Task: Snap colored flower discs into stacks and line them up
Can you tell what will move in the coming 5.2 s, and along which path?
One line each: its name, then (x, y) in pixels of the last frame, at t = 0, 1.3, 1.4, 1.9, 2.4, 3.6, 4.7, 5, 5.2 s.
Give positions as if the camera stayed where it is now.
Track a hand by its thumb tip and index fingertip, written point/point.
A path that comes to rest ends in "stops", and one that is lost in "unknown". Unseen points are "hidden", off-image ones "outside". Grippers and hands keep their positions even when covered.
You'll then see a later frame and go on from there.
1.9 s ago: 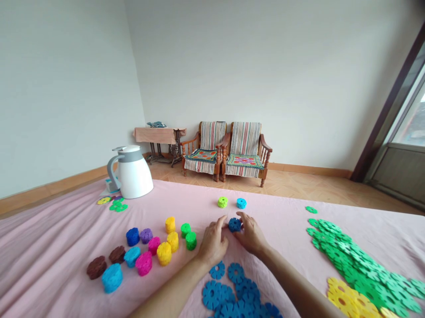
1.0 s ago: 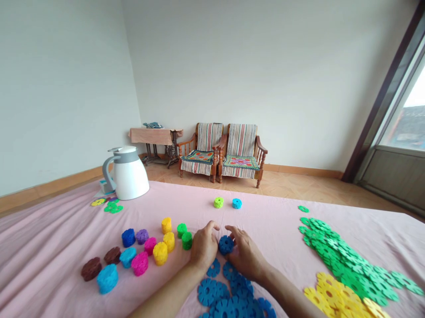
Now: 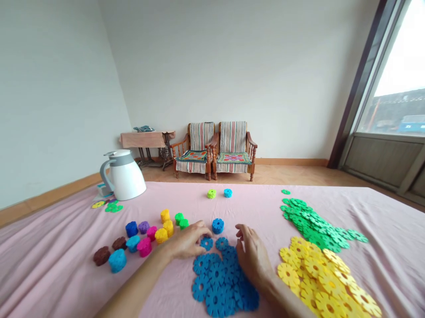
blue flower disc: (207, 243) (219, 221) (218, 221) (221, 221) (221, 221) hidden hidden hidden hidden
blue flower disc: (222, 244) (222, 244) (222, 244) (222, 244) (221, 243) (219, 221) stops
left hand: (205, 252)/(214, 241) (218, 228)/(224, 217) (218, 228)/(224, 218) (219, 235)/(225, 232) (218, 252)/(226, 239) (223, 267)/(231, 255) (216, 256)/(219, 244) (215, 252)/(214, 243) (215, 252)/(214, 242)

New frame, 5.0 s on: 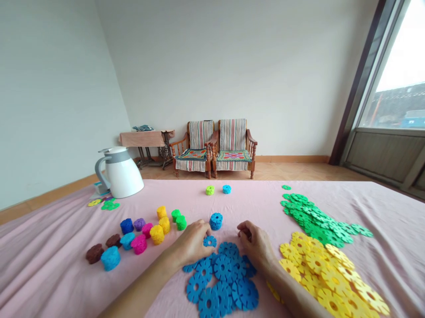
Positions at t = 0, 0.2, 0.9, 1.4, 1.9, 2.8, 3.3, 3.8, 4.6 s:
blue flower disc: (210, 241) (210, 242) (215, 213) (219, 216) stops
left hand: (211, 248)/(211, 240) (212, 248)/(210, 238) (214, 218)/(216, 212) (217, 221)/(221, 217) (201, 233)/(208, 229) (203, 232)/(209, 235) (203, 232)/(210, 235) (201, 233)/(211, 233) (211, 256)/(222, 239)
right hand: (242, 233)/(237, 230) (242, 233)/(237, 230) (242, 233)/(237, 231) (242, 233)/(237, 232) (241, 234)/(234, 231) (227, 225)/(223, 225) (228, 225)/(223, 226) (232, 228)/(226, 227) (244, 236)/(237, 235)

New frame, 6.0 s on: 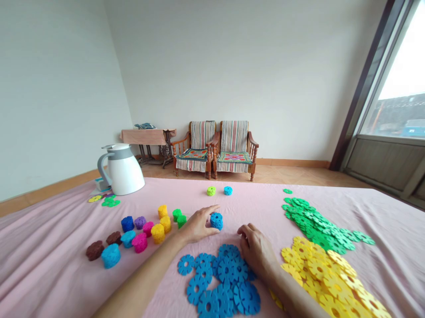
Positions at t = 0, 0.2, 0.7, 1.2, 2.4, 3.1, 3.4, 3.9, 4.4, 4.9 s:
blue flower disc: hidden hidden hidden hidden hidden hidden hidden hidden (219, 232) (217, 216)
left hand: (218, 232)/(222, 206) (220, 231)/(224, 208) (219, 231)/(221, 206) (213, 228)/(217, 206) (203, 227)/(210, 228) (201, 224)/(206, 226) (220, 266)/(223, 252) (227, 280)/(230, 271) (221, 240)/(226, 230) (217, 220)/(222, 214)
right hand: (246, 236)/(238, 236) (246, 236)/(238, 236) (246, 237)/(238, 236) (246, 237)/(238, 236) (234, 231)/(224, 226) (244, 235)/(234, 230) (250, 236)/(243, 235) stops

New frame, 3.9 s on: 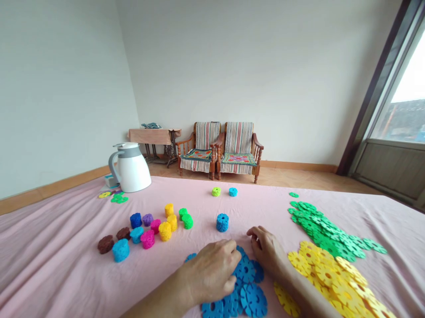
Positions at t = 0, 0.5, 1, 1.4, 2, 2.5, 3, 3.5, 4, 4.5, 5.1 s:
blue flower disc: hidden (225, 232) (223, 216) stops
left hand: (233, 280)/(237, 272) (227, 240)/(233, 230) (223, 221)/(227, 215) (197, 207)/(202, 202) (182, 220)/(186, 215) (182, 222)/(189, 216) (183, 219)/(191, 218) (183, 219)/(192, 219) (180, 224)/(195, 218) (185, 226)/(193, 222) (185, 227)/(193, 221)

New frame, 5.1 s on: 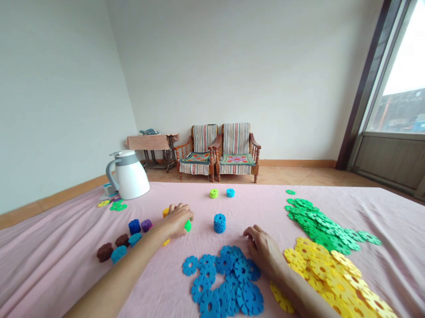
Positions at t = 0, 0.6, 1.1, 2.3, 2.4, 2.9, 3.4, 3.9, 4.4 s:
blue flower disc: hidden hidden hidden hidden hidden hidden hidden (223, 264) (228, 250)
right hand: (252, 238)/(244, 237) (252, 238)/(244, 238) (252, 238)/(244, 237) (251, 238)/(244, 237) (251, 238)/(244, 238) (251, 238)/(244, 237) (237, 254)/(231, 246) (227, 277)/(219, 258) (230, 257)/(228, 244)

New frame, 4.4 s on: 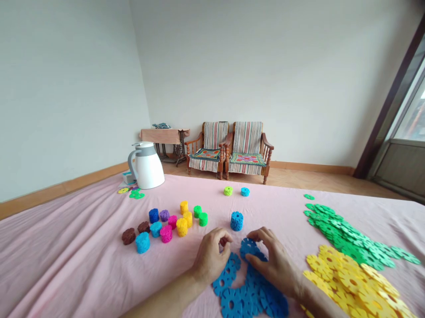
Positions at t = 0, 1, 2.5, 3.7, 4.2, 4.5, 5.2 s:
blue flower disc: (249, 247) (237, 212) (236, 215) hidden hidden hidden hidden
blue flower disc: hidden hidden (246, 217) (238, 208) (237, 214) stops
left hand: (225, 245)/(233, 244) (221, 241)/(228, 240) (222, 241)/(230, 239) (222, 223)/(223, 232) stops
right hand: (251, 255)/(248, 242) (237, 216)/(239, 209) (247, 214)/(244, 213) (237, 217)/(237, 207) (236, 218)/(238, 211) (243, 214)/(244, 213) (269, 275)/(265, 269)

